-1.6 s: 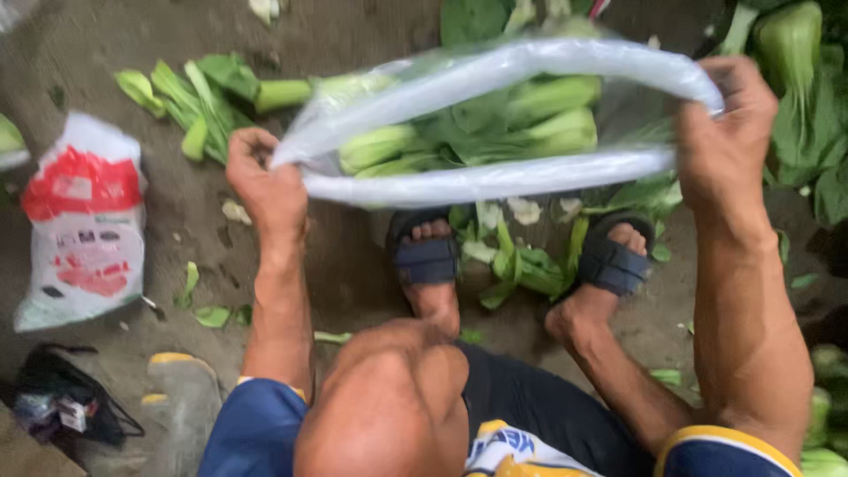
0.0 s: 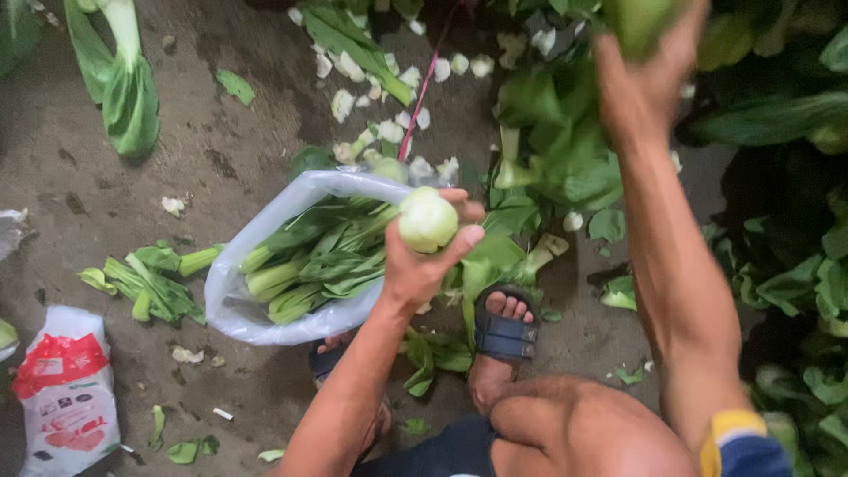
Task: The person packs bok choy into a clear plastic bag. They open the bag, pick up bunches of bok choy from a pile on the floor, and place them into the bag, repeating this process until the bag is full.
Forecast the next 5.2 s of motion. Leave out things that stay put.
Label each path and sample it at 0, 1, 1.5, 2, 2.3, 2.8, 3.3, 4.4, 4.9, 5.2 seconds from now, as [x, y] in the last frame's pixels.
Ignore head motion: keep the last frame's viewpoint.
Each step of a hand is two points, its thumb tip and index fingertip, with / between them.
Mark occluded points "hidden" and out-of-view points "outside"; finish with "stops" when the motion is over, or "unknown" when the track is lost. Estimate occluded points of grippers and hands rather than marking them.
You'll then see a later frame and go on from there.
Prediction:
clear plastic bag: [315, 254] [315, 254] [315, 254] [315, 254] [315, 254] [315, 254] [252, 251] [261, 232] stops
bunch of bok choy: [431, 223] [440, 218] [471, 225] [407, 242] [369, 246] [241, 295] [232, 245] [210, 281] [204, 291] [196, 296]
bok choy head: [629, 33] [447, 191] [461, 217] [368, 222] [332, 237] [279, 278] [296, 190] hidden hidden hidden
bok choy head: hidden [643, 126] [522, 188] [434, 207] [399, 201] [289, 232] [298, 150] hidden hidden hidden
bok choy head: hidden hidden hidden hidden [658, 103] [308, 199] [312, 128] hidden hidden hidden
left hand: [482, 228]/[464, 193] [479, 237]/[461, 195] [482, 264]/[456, 195] [400, 278]/[385, 224] [383, 283]/[358, 240] [321, 301]/[304, 264] [229, 273]/[182, 259] [182, 227]/[183, 215] unknown
right hand: [601, 35]/outside [591, 157]/[655, 100] [520, 236]/[555, 158] [670, 15]/outside [618, 106]/[677, 34] [334, 294]/[331, 165] [356, 245]/[336, 122] [205, 239]/[204, 218] [250, 257]/[199, 255] [222, 264]/[195, 247]

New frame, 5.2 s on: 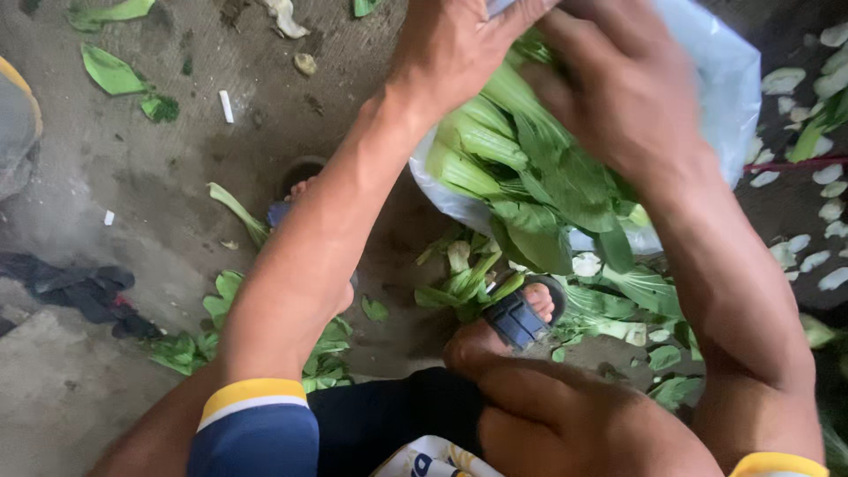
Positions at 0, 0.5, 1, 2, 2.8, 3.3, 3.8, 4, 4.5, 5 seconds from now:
clear plastic bag: [583, 139] [575, 123] [563, 149] [622, 271] [638, 295] [656, 278] stops
bunch of bok choy: [530, 139] [540, 116] [549, 148] [549, 199] [536, 199] [544, 208] stops
bunch of bok choy: hidden hidden hidden hidden hidden outside [746, 314] [808, 386] [707, 363] [766, 318]
bok choy head: hidden hidden hidden hidden hidden hidden hidden outside [734, 359] [808, 307]
left hand: outside [425, 158]/[410, 142] [431, 184]/[419, 169] [531, 238]/[603, 186] [549, 237]/[613, 194] [797, 363]/outside [754, 349]/[795, 302] [800, 433]/outside [713, 383]/[732, 336] [760, 361]/[810, 271]
right hand: [516, 95]/[535, 46] [460, 198]/[449, 164] [481, 218]/[460, 189] [731, 277]/[744, 277] [677, 320]/[683, 306] outside outside outside outside outside

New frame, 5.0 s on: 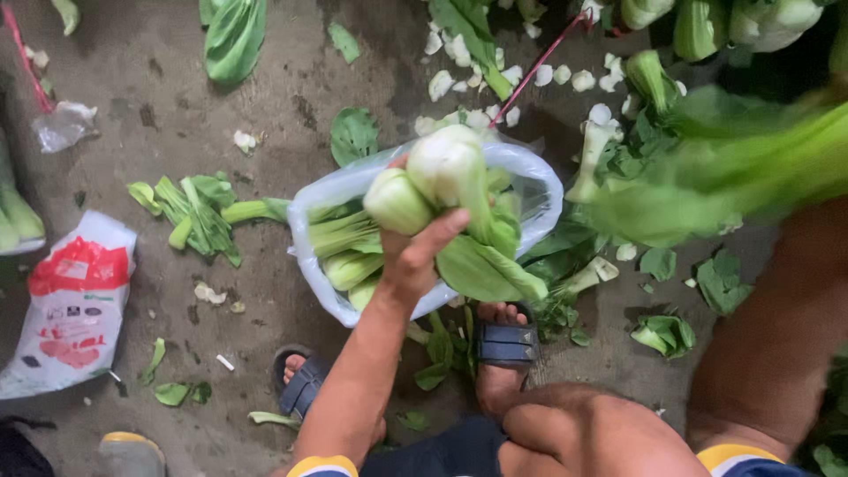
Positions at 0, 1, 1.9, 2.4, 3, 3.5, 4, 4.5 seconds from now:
clear plastic bag: [404, 232] [404, 232] [404, 232] [404, 232] [404, 232] [404, 232] [421, 234] [428, 233]
bunch of bok choy: [444, 199] [470, 278] [515, 296] [462, 286] [463, 268] [376, 264] [465, 225] [481, 235]
bok choy head: [453, 172] [467, 252] [490, 268] [427, 252] [421, 243] [336, 230] hidden hidden
bok choy head: [729, 166] hidden [549, 267] [480, 274] [478, 239] [372, 234] hidden hidden
bok choy head: [715, 151] [715, 151] [715, 151] [692, 165] [536, 247] [413, 249] hidden hidden
left hand: [464, 224]/[440, 155] [469, 282]/[464, 225] [511, 319]/[475, 241] [440, 302]/[460, 263] [471, 302]/[430, 249] [391, 290]/[389, 246] [463, 263]/[436, 189] [480, 260]/[468, 174]
right hand: [798, 147]/[827, 87] [735, 208]/[791, 160] [568, 303]/[549, 224] [696, 185]/[708, 141] [519, 280]/[562, 213] [490, 245]/[492, 195] [535, 192]/[537, 197] [508, 179]/[527, 178]

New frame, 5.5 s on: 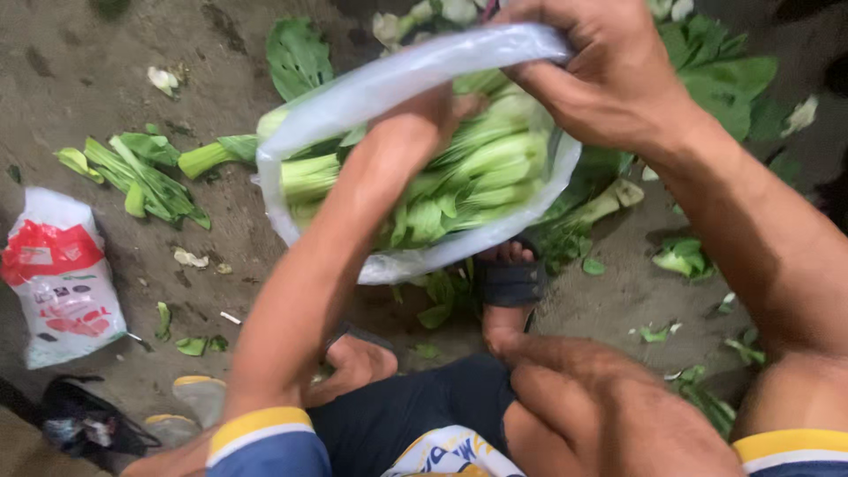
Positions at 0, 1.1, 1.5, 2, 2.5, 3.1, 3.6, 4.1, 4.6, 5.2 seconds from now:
clear plastic bag: [417, 152] [427, 146] [450, 153] [452, 132] [484, 102] [627, 306] [611, 265] stops
bunch of bok choy: [477, 166] [513, 141] [516, 155] [666, 316] stops
bunch of bok choy: hidden hidden hidden hidden hidden hidden outside outside [682, 435] outside
left hand: [493, 95]/[471, 43] [563, 117]/[531, 56] [583, 173]/[564, 78] [327, 155]/[270, 147] [301, 76]/[294, 56] [521, 240]/[551, 190] [579, 257]/[621, 201] outside [687, 460]/[716, 413] outside/[776, 445]
right hand: [492, 47]/[484, 33] [543, 75]/[548, 35] [601, 163]/[601, 164] [592, 95]/[608, 77] [685, 43]/[692, 42] [821, 363]/[824, 363] outside outside outside outside

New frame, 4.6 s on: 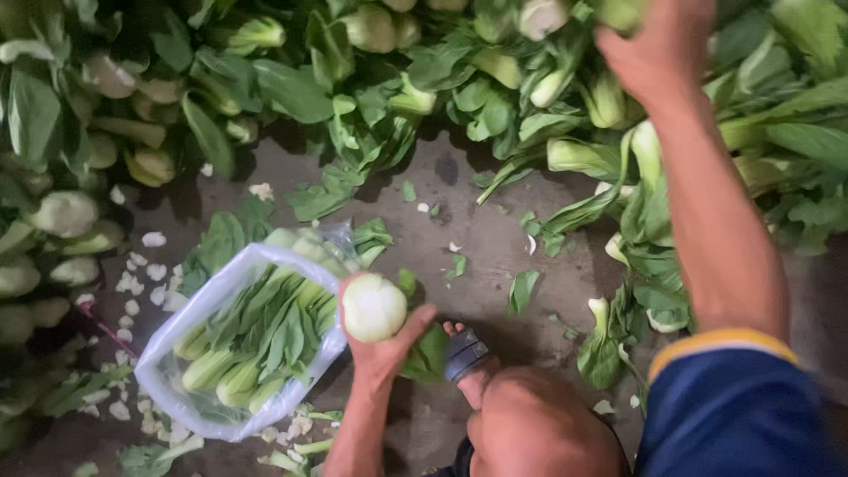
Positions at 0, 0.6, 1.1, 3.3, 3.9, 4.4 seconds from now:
bunch of bok choy: [382, 315] [440, 256] [404, 284] [370, 296] [316, 270] [281, 302]
bok choy head: [620, 13] [453, 225] [405, 258] [334, 282] [274, 301] [237, 330]
bok choy head: hidden hidden [554, 30] [389, 282] [307, 258] [238, 301]
bok choy head: hidden hidden hidden hidden [282, 220] [240, 264]
left hand: [431, 307]/[381, 275] [466, 267]/[434, 221] [408, 294]/[387, 257] [380, 310]/[346, 273] [335, 307]/[287, 286] [264, 367]/[224, 337]
right hand: [606, 44]/outside [464, 252]/[460, 201] [538, 40]/outside unknown

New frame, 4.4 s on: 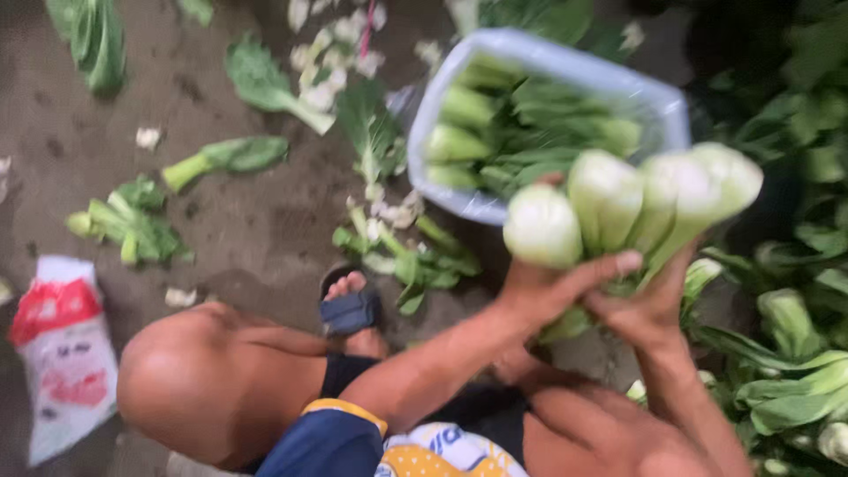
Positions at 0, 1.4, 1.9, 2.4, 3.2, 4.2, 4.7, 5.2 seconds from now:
clear plastic bag: [546, 126] hidden hidden [521, 113] [515, 170] stops
bunch of bok choy: [623, 212] [508, 134] [497, 133] [485, 141] [516, 151] stops
bok choy head: hidden hidden hidden hidden hidden hidden [779, 306] [702, 307]
right hand: [578, 279]/[672, 192] [505, 88]/[494, 38] [479, 59]/[481, 39] [464, 118]/[457, 70] [611, 152]/[629, 134] unknown

